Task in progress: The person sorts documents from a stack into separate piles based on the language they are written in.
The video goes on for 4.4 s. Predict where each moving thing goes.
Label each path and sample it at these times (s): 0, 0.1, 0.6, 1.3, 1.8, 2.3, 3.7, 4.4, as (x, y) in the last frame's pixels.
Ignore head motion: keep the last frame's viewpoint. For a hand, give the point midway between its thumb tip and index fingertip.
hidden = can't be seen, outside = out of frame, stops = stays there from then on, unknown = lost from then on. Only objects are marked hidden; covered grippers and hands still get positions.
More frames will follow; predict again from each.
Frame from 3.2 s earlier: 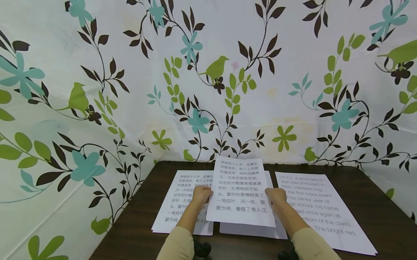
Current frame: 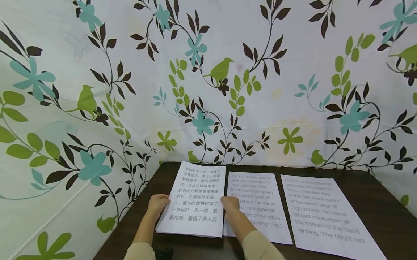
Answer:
left hand: (166, 203) (166, 204) (165, 205) (164, 205) (162, 203) (160, 197) (197, 188) (219, 195)

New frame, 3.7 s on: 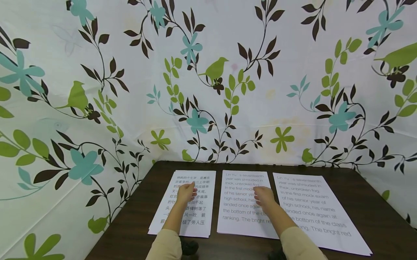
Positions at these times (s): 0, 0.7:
left hand: (191, 187) (213, 194)
right hand: (256, 192) (272, 196)

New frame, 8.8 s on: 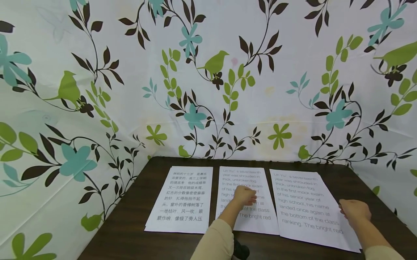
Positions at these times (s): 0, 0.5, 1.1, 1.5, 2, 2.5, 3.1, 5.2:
white sheet with English text: (245, 197) (245, 197) (245, 197) (245, 197) (245, 197) (245, 197) (243, 197) (276, 184)
left hand: (255, 195) (235, 186) (218, 186) (215, 191) (215, 197) (217, 197) (214, 198) (247, 192)
right hand: (348, 207) (320, 194) (292, 188) (280, 192) (276, 200) (274, 200) (271, 198) (313, 198)

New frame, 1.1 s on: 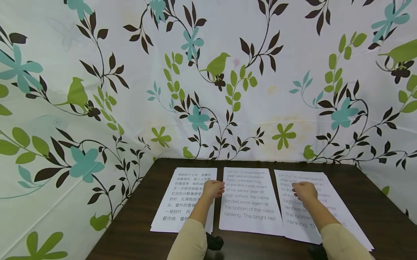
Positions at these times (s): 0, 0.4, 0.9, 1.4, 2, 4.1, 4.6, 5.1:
white sheet with English text: (250, 198) (250, 198) (250, 198) (249, 198) (247, 197) (280, 185) (296, 188) (311, 194)
left hand: (222, 186) (218, 191) (219, 197) (221, 197) (218, 199) (250, 192) (264, 193) (277, 198)
right hand: (297, 189) (285, 192) (280, 200) (278, 200) (275, 199) (319, 199) (337, 200) (354, 208)

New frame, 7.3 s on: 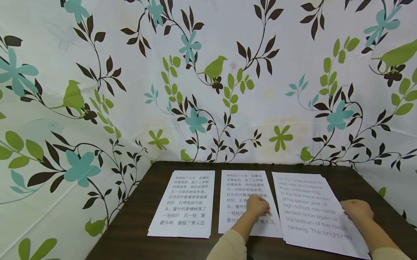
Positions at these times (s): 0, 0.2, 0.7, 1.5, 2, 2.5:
left hand: (268, 207) (261, 202) (238, 191) (218, 196) (218, 200) (218, 201)
right hand: (348, 209) (334, 198) (297, 186) (274, 194) (273, 200) (275, 200)

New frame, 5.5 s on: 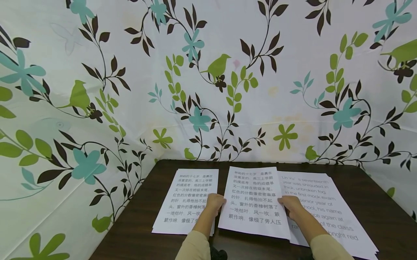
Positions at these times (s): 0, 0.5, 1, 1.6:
white sheet with Chinese text: (253, 201) (250, 195) (239, 191) (223, 189)
left hand: (224, 205) (221, 200) (210, 196) (193, 194)

